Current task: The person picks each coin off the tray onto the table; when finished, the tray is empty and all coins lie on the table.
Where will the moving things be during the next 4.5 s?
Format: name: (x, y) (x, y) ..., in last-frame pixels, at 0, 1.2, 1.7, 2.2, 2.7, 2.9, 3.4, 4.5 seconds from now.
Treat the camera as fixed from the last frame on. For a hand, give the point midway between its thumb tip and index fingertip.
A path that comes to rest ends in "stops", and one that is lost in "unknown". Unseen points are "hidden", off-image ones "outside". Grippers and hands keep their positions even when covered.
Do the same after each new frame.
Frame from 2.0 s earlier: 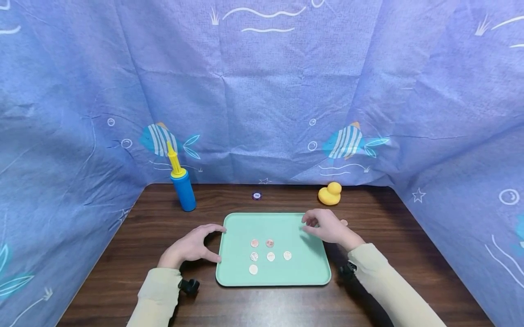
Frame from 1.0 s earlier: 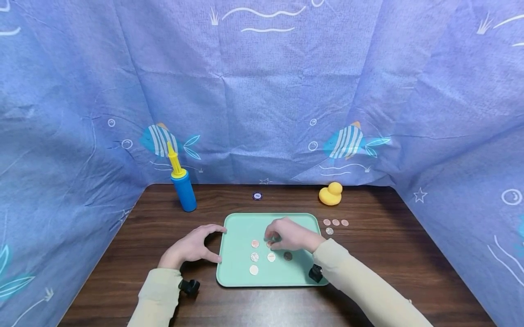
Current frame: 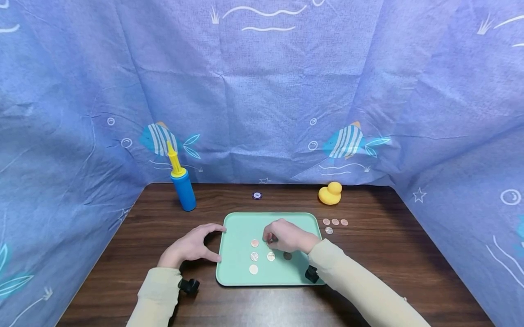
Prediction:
copper coin: (269, 243) (274, 241) (279, 239) (291, 234) (304, 230) (311, 229) (325, 230) (338, 235)
right hand: (266, 245) (270, 244) (278, 242) (289, 238) (303, 235) (310, 234) (327, 233) (338, 237)

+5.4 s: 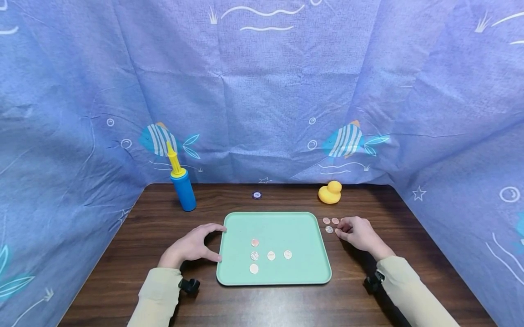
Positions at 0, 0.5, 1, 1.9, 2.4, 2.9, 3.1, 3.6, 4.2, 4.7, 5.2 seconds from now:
right hand: (339, 234) (338, 232) (338, 226) (291, 231) (264, 241) (250, 245) (250, 246) (252, 246) (252, 247) (253, 246) (257, 245)

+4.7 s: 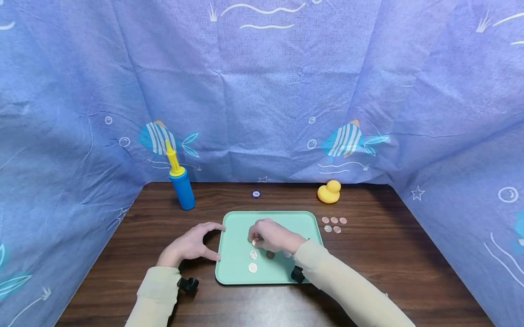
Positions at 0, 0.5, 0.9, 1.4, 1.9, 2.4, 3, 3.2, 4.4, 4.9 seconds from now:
copper coin: (255, 243) (260, 243) (266, 241) (278, 237) (299, 232) (321, 230) (339, 233) (345, 234) (346, 230) (346, 229)
right hand: (252, 246) (257, 245) (262, 244) (276, 241) (299, 235) (321, 232) (339, 235) (345, 235) stops

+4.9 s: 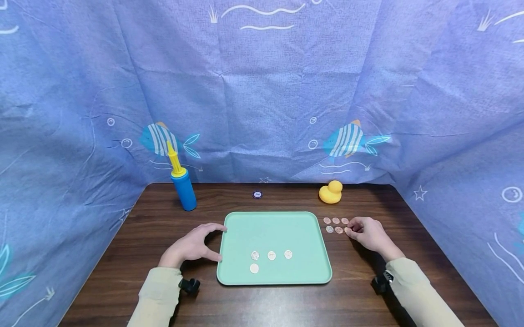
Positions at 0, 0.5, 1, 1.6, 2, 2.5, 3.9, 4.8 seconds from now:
right hand: (348, 232) (349, 231) (333, 227) (299, 246) (288, 253) stops

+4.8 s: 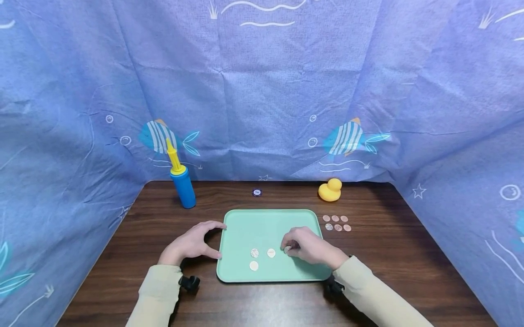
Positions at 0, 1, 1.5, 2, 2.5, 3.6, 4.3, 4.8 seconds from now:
silver coin: (287, 250) (321, 236) (332, 239) stops
right hand: (285, 254) (321, 235) (333, 240) (334, 241) (333, 240) (333, 238) (303, 239) (278, 251)

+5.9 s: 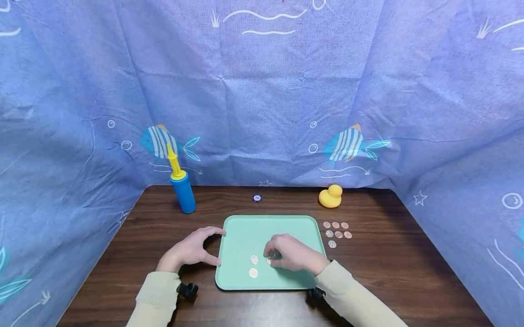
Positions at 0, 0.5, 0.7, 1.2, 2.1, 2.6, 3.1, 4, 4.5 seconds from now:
silver coin: (269, 261) (270, 260) (269, 260) (269, 260) (269, 260) (273, 259) (289, 252) (330, 242) (342, 245)
right hand: (268, 263) (269, 262) (269, 262) (269, 263) (270, 264) (271, 263) (288, 255) (331, 244) (342, 247)

